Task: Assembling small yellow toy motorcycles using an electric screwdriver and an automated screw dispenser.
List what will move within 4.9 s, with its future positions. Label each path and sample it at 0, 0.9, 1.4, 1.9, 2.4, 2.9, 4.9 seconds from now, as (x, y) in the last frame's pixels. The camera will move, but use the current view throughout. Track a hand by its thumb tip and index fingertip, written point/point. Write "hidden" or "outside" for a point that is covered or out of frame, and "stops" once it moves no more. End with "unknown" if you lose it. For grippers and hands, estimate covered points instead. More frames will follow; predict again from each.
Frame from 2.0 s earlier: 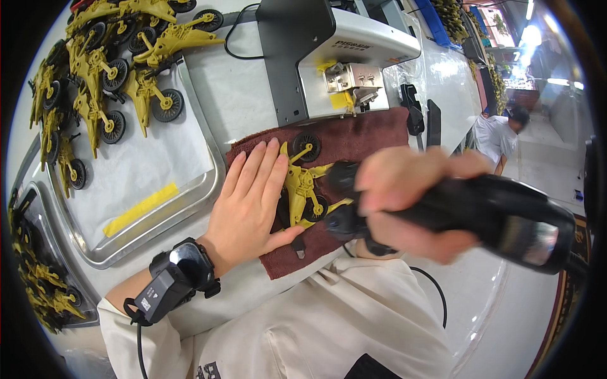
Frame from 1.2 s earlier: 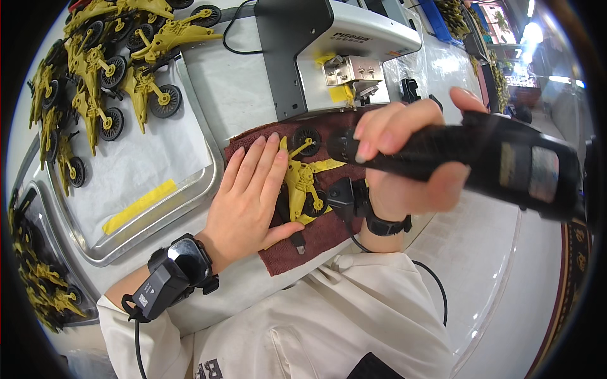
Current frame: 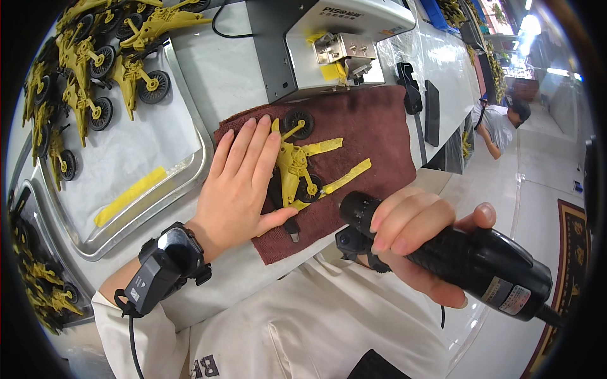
black electric screwdriver: (455, 251) (443, 226) (438, 222) (452, 209) (489, 182) (423, 269) (527, 71)
yellow toy motorcycle: (293, 165) (296, 164) (295, 164) (295, 165) (297, 164) (300, 163) (264, 176)
right hand: (440, 316)/(496, 202) (433, 288)/(463, 188) (432, 280)/(457, 184) (441, 265)/(454, 167) (504, 238)/(512, 106) (360, 319)/(419, 226) (518, 47)/(497, 12)

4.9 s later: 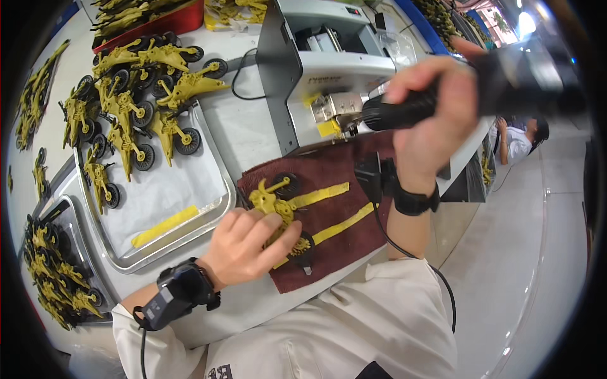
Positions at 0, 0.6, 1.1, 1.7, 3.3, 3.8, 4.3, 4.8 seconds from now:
black electric screwdriver: (484, 87) (479, 109) (442, 204) (413, 205) (405, 189) (396, 178) (452, 99) (433, 158)
yellow toy motorcycle: (278, 213) (304, 209) (310, 211) (311, 210) (303, 202) (306, 200) stops
left hand: (277, 241)/(296, 225) (307, 246)/(306, 191) (309, 246)/(304, 186) (310, 249)/(302, 182) (303, 240)/(284, 170) (304, 235)/(285, 170) (305, 232)/(291, 171) (306, 237)/(287, 174)
right hand: (463, 70)/(452, 37) (496, 97)/(469, 50) (461, 244)/(447, 135) (367, 235)/(403, 165) (406, 215)/(414, 121) (391, 209)/(380, 109) (478, 90)/(445, 54) (438, 157)/(429, 91)

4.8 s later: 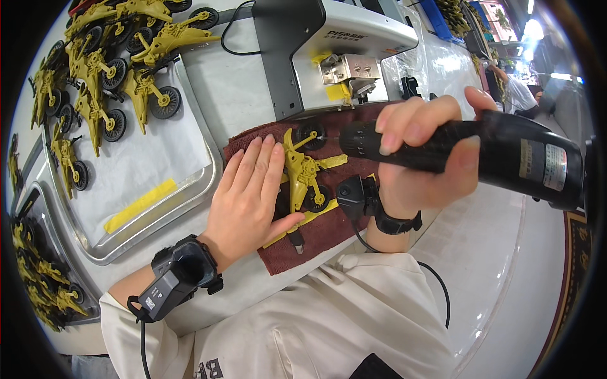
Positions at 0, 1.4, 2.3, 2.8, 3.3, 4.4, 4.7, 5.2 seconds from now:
black electric screwdriver: (469, 150) (472, 168) (437, 231) (437, 225) (441, 230) (452, 238) (442, 243) (447, 239)
yellow toy motorcycle: (301, 171) (302, 173) (300, 173) (299, 172) (299, 171) (299, 180) (297, 180) (286, 180)
left hand: (298, 216)/(280, 145) (295, 214)/(295, 154) (300, 219)/(283, 203) (290, 211)/(288, 201) (293, 215)/(295, 203) (306, 226)/(311, 170) (294, 221)/(305, 165) (290, 221)/(295, 166)
right hand: (482, 151)/(468, 73) (479, 183)/(480, 105) (464, 281)/(482, 180) (476, 271)/(489, 174) (474, 270)/(488, 178) (473, 273)/(493, 188) (423, 280)/(469, 194) (375, 252)/(421, 196)

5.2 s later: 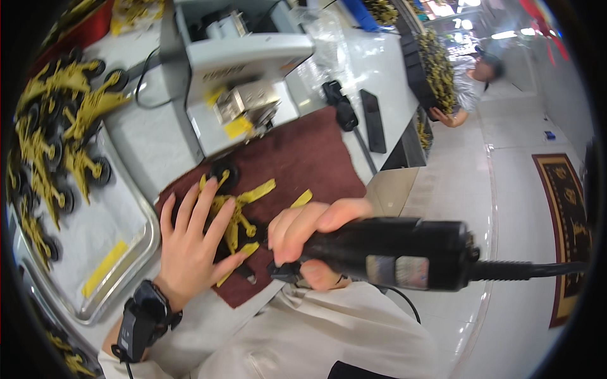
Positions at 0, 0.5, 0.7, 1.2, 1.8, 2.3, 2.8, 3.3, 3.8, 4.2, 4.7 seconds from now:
black electric screwdriver: (375, 251) (442, 137) (440, 112) (357, 296) (341, 299) (362, 134) (367, 140) (372, 147) (429, 164) (429, 107) (394, 213)
yellow toy motorcycle: (226, 216) (235, 209) (236, 211) (237, 211) (229, 216) (142, 288) hidden hidden hidden hidden hidden
yellow toy motorcycle: (36, 150) (36, 150) (36, 150) (36, 150) (36, 150) (36, 150) (36, 150) (39, 144) (236, 212) (245, 209) (248, 212)
left hand: (240, 253)/(230, 202) (247, 249)/(239, 199) (247, 253)/(237, 198) (242, 252)/(227, 189) (240, 256)/(219, 196) (171, 326)/(104, 272) unknown
right hand: (304, 275)/(331, 216) (477, 143)/(472, 66) (434, 88)/(440, 28) (329, 332)/(367, 261) (274, 309)/(289, 289) (326, 129)/(351, 103) (327, 138)/(352, 107) (344, 139)/(362, 106) (472, 202)/(447, 104) (426, 131)/(372, 39) (430, 262)/(399, 140)

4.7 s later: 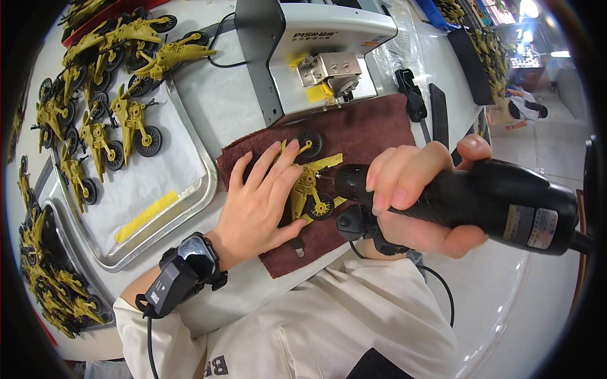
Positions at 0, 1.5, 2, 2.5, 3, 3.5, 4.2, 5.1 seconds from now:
black electric screwdriver: (460, 199) (437, 214) (429, 176) (466, 225) (414, 267) (493, 134) (429, 255) (438, 131)
left hand: (298, 221)/(302, 169) (295, 218)/(286, 149) (293, 217)/(287, 153) (296, 220)/(288, 153) (291, 218)/(290, 151) (295, 221)/(292, 151) (293, 215)/(295, 153) (289, 218)/(292, 160)
right hand: (483, 257)/(471, 125) (419, 273)/(443, 110) (410, 213)/(405, 116) (439, 265)/(490, 127) (317, 277)/(350, 229) (531, 144)/(512, 73) (401, 284)/(470, 211) (403, 109)/(427, 61)

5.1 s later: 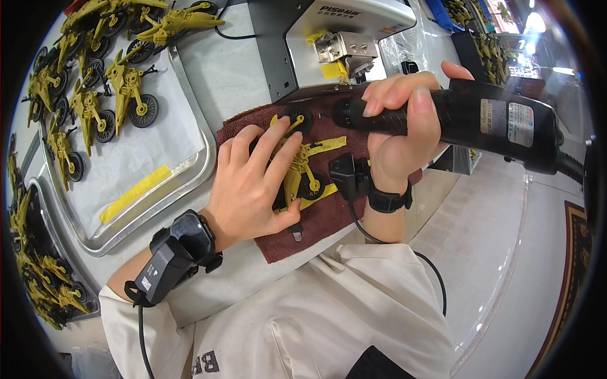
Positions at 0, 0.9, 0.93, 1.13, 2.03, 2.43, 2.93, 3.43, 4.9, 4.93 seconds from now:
black electric screwdriver: (453, 118) (449, 215) (448, 213) (448, 211) (448, 181) (428, 157) (447, 118) (429, 88) (386, 269) (385, 267)
left hand: (288, 200)/(296, 138) (288, 189)/(294, 179) (288, 189)/(293, 179) (289, 187)/(295, 177) (295, 203)/(289, 125) (292, 199)/(284, 117) (294, 204)/(287, 120) (297, 208)/(291, 132) (285, 205)/(298, 139) (285, 205)/(299, 139)
right hand: (423, 92)/(446, 52) (472, 252)/(504, 164) (470, 252)/(502, 164) (471, 251)/(502, 163) (447, 200)/(486, 99) (342, 173)/(379, 52) (455, 114)/(459, 38) (374, 77)/(397, 29) (366, 305)/(415, 235) (366, 306)/(415, 236)

